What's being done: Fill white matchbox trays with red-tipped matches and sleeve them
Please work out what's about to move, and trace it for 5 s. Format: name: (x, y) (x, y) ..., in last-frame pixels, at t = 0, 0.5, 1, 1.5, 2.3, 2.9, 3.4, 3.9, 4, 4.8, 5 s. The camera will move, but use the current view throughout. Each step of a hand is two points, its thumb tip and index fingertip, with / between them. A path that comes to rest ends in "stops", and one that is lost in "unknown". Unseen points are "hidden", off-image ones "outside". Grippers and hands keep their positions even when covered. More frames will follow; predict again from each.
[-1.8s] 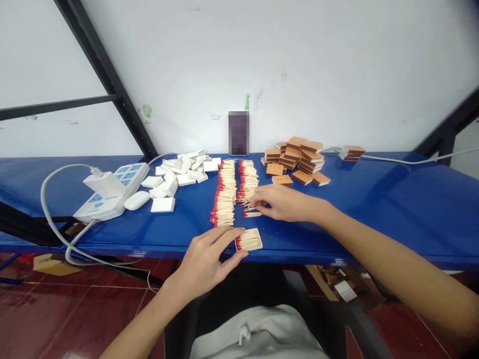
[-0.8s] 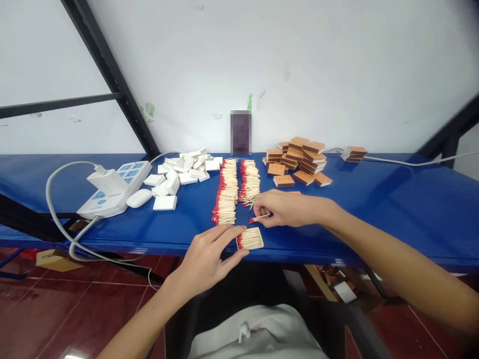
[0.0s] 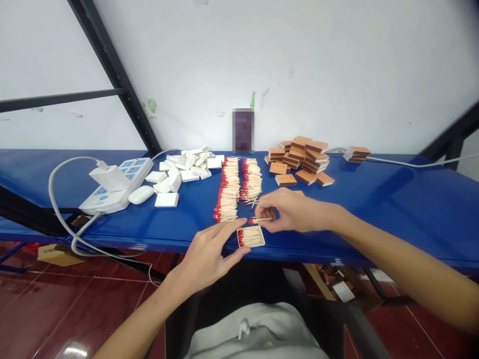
white matchbox tray full of matches: (251, 236) (251, 240) (252, 236) (251, 236) (252, 237) (252, 237) (250, 242) (255, 243) (294, 190) hidden hidden
orange-brown matchbox sleeve: (297, 191) (297, 191) (297, 191) (297, 191) (288, 205) (276, 236) (264, 241) (268, 241) (309, 187) (364, 145) (363, 146)
small bunch of red-tipped matches: (259, 219) (252, 237) hidden hidden hidden hidden hidden hidden hidden hidden hidden
left hand: (246, 248)/(247, 222) (247, 249)/(248, 234) (248, 249)/(247, 225) (249, 251)/(247, 231) (248, 251)/(246, 233) (248, 251)/(246, 229) (251, 257)/(249, 231) (247, 296)/(247, 229) (234, 262)/(242, 225) (185, 202)/(183, 190) (186, 203)/(184, 194)
right hand: (264, 225)/(266, 228) (253, 243)/(251, 243) (261, 217)/(267, 223) (257, 234)/(261, 234) (296, 216)/(285, 207) (275, 248)/(266, 232) (264, 254)/(255, 238) (273, 249)/(255, 240) (311, 199)/(298, 188) (361, 146)/(356, 143) (361, 146)/(357, 142)

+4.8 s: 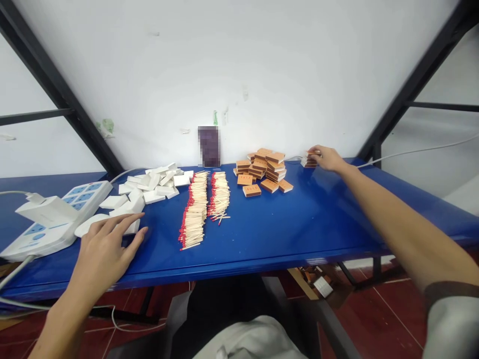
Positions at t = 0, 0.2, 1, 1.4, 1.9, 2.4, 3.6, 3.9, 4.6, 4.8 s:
white matchbox tray: (132, 226) (129, 234) (136, 237) (214, 260) (212, 258) stops
small bunch of red-tipped matches: hidden hidden hidden hidden hidden (221, 226) (218, 232) (219, 255) stops
left hand: (145, 229)/(143, 215) (146, 230)/(145, 219) (138, 242)/(151, 227) (222, 277)/(219, 252) (219, 269)/(211, 248) (214, 269)/(207, 249) (213, 266)/(208, 248) stops
right hand: (311, 155)/(307, 153) (311, 155)/(308, 152) (258, 205)/(246, 199) (228, 222)/(220, 212) (219, 219)/(219, 216) (223, 226)/(223, 225) (223, 234)/(223, 234) (222, 255)/(223, 259) (218, 260)/(219, 260) (216, 258)/(215, 255)

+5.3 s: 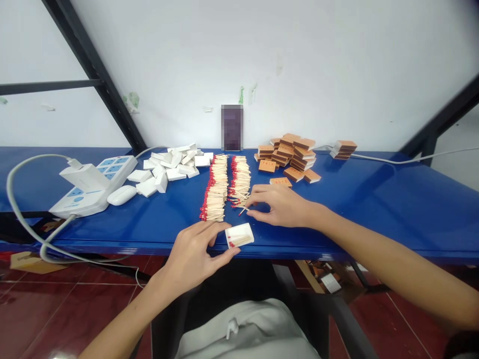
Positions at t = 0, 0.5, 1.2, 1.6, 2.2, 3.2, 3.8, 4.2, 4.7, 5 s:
small bunch of red-tipped matches: (241, 208) (241, 210) (238, 235) hidden hidden hidden hidden hidden hidden hidden
small bunch of red-tipped matches: hidden hidden hidden (240, 207) (242, 207) (239, 234) (239, 234) hidden hidden hidden
small bunch of red-tipped matches: hidden hidden hidden hidden hidden hidden hidden (247, 201) (248, 203) (240, 234)
right hand: (251, 212)/(246, 211) (247, 210)/(251, 213) (244, 238)/(249, 232) (248, 210)/(244, 209) (249, 207)/(250, 208) (242, 238)/(243, 234) (241, 232)/(243, 234) (257, 200)/(258, 203) (254, 206)/(256, 209) (248, 235)/(253, 235)

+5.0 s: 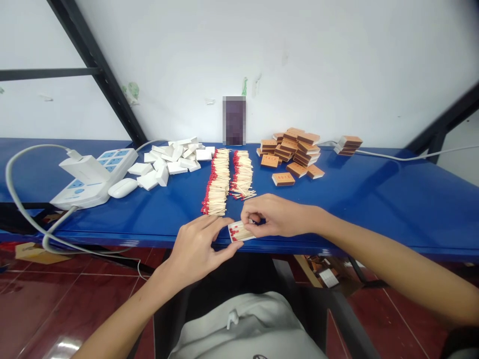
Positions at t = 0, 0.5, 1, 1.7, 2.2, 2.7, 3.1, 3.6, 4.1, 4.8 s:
small bunch of red-tipped matches: hidden hidden hidden hidden (247, 195) (250, 194) (243, 228) hidden hidden hidden
small bunch of red-tipped matches: hidden hidden hidden hidden hidden hidden hidden hidden (245, 193) (243, 210)
right hand: (251, 229)/(255, 229) (253, 215)/(248, 218) (253, 207)/(254, 209) (251, 207)/(254, 210) (256, 196)/(256, 192) (256, 195)/(259, 198) (253, 227)/(257, 228) (255, 205)/(255, 209) (244, 191)/(247, 194) (248, 211)/(251, 213)

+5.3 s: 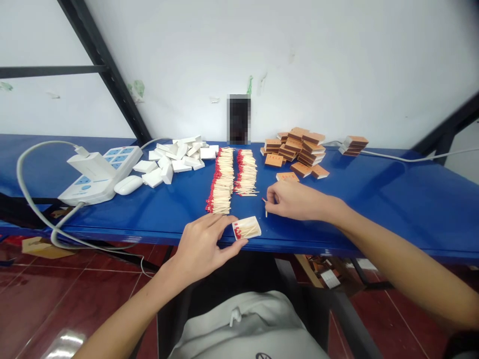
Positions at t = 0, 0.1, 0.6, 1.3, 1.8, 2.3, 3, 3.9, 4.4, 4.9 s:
small bunch of red-tipped matches: (265, 206) (264, 207) (246, 223) hidden hidden hidden hidden hidden hidden hidden
small bunch of red-tipped matches: hidden hidden hidden (248, 194) (249, 195) (251, 199) (246, 226) hidden hidden hidden
small bunch of red-tipped matches: hidden hidden hidden hidden hidden hidden hidden (244, 197) (246, 224) (245, 226)
right hand: (267, 205)/(275, 209) (264, 208)/(274, 208) (256, 224)/(257, 224) (255, 197)/(255, 198) (255, 197)/(255, 197) (260, 199)/(262, 202) (255, 223)/(258, 223) (252, 197)/(253, 200) (253, 218)/(256, 221) (252, 226)/(253, 223)

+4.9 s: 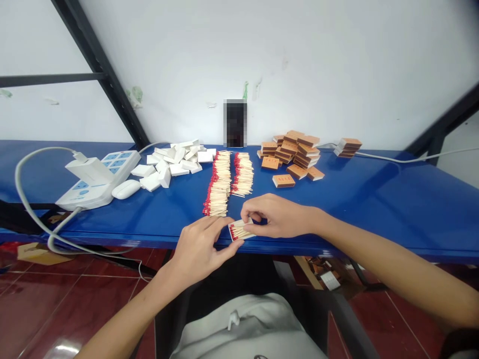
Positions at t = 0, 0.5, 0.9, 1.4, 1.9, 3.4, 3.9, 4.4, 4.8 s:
small bunch of red-tipped matches: hidden (239, 194) (240, 194) (244, 201) (245, 212) (249, 209) (255, 209) stops
left hand: (240, 237)/(234, 223) (240, 238)/(234, 224) (239, 238)/(233, 223) (240, 239)/(234, 224) (239, 239)/(234, 224) (229, 131)/(218, 134) (237, 136)/(223, 141) (237, 136)/(223, 140) (231, 137)/(227, 137)
right hand: (248, 228)/(249, 225) (245, 197)/(247, 200) (245, 195)/(246, 200) (253, 203)/(254, 206) (252, 210)/(252, 211) (255, 207)/(259, 212) (262, 205)/(266, 211) stops

